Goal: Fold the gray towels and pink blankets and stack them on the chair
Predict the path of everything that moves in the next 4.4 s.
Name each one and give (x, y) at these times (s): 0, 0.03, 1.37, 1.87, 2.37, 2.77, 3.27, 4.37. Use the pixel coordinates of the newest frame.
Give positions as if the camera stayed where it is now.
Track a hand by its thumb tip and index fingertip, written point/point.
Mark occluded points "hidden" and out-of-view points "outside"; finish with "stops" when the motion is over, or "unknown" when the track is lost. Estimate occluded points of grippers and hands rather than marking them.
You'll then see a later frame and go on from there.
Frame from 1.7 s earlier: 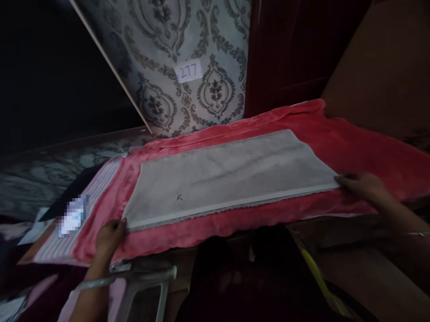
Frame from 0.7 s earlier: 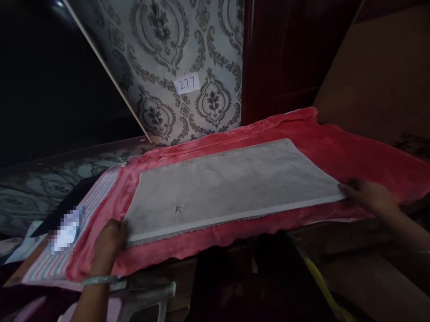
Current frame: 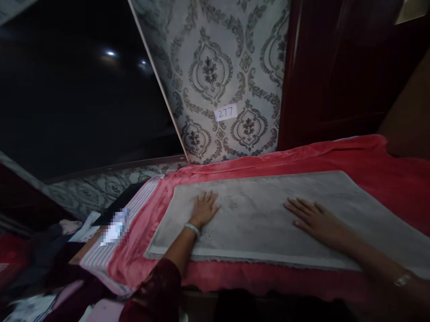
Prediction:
left hand: (219, 208)/(217, 196) (211, 205)/(210, 195) (187, 190)/(190, 186) unknown
right hand: (293, 222)/(283, 205) (298, 220)/(287, 204) (305, 179)/(306, 172) (357, 202)/(354, 191) (305, 211)/(296, 190) (256, 239)/(251, 223) (238, 257)/(228, 247) (243, 263)/(230, 259)

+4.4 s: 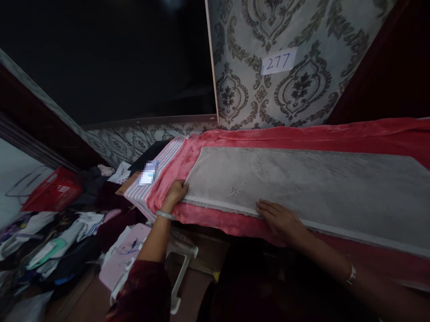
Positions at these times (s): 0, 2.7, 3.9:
left hand: (187, 185)/(187, 189) (218, 161)/(215, 152) (203, 188)/(201, 178)
right hand: (268, 217)/(255, 213) (351, 185)/(349, 171) (246, 198)/(239, 182)

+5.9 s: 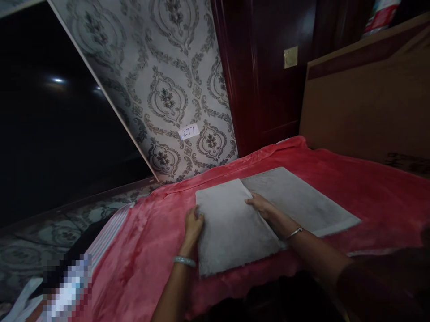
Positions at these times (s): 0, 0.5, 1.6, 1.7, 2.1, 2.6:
left hand: (202, 214)/(200, 206) (203, 216)/(199, 212) (206, 221)/(199, 210) (206, 221)/(199, 210) (206, 221)/(200, 211) (203, 218)/(199, 209)
right hand: (245, 205)/(238, 196) (248, 205)/(241, 195) (231, 192)/(230, 185) (236, 189)/(235, 182) (215, 203)/(210, 193) (208, 199)/(206, 192)

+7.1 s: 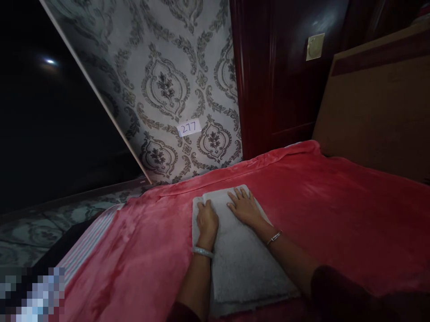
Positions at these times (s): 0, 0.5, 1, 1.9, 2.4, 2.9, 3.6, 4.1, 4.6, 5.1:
gray towel: (239, 241) (239, 241) (239, 241) (240, 240) (232, 244) (192, 279) (193, 275) (191, 275) (189, 279) (173, 192)
left hand: (208, 208)/(209, 201) (231, 207)/(223, 198) (220, 223)/(218, 209) (216, 300)/(212, 280) (215, 269)/(208, 249) unknown
right hand: (228, 205)/(228, 193) (230, 206)/(225, 197) (231, 254)/(221, 231) (273, 240)/(274, 228) (273, 249)/(263, 228) (216, 237)/(209, 221) (203, 215)/(202, 204) (208, 214)/(212, 210) (210, 216)/(211, 213) (225, 172)/(223, 165)

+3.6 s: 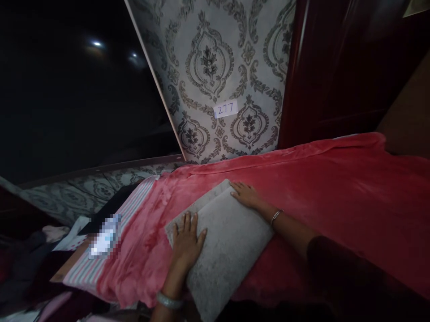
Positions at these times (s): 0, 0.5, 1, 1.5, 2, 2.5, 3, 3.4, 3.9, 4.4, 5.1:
gray towel: (220, 239) (219, 238) (219, 240) (217, 163) (253, 225) stops
left hand: (204, 230)/(196, 216) (176, 234)/(167, 228) (187, 235)/(186, 233) (182, 182)/(176, 176) (189, 226)/(195, 217) (257, 210)/(250, 196) (224, 195)/(218, 188) (262, 222)/(263, 208) (223, 199)/(220, 191) (224, 199)/(220, 190) (232, 225)/(230, 210)
right hand: (232, 193)/(230, 183) (236, 192)/(239, 190) (240, 194)/(240, 192) (267, 152)/(264, 145) (312, 210)/(298, 204) (258, 205)/(253, 192) (257, 204)/(252, 192) (264, 201)/(256, 192) (230, 198)/(230, 188) (281, 197)/(281, 184) (292, 238)/(296, 217)

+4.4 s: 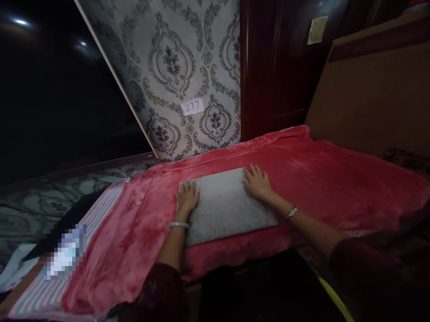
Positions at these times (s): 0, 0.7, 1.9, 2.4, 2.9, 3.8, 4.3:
gray towel: (222, 206) (222, 206) (222, 206) (222, 206) (219, 207) (219, 205) (225, 180)
left hand: (197, 190)/(194, 183) (205, 211)/(203, 199) (195, 196)/(190, 188) (204, 216)/(200, 203) unknown
right hand: (243, 180)/(243, 171) (252, 211)/(254, 195) (237, 185)/(236, 176) (228, 213)/(225, 199) (251, 194)/(251, 183) (247, 186)/(242, 184) (252, 149)/(249, 144)

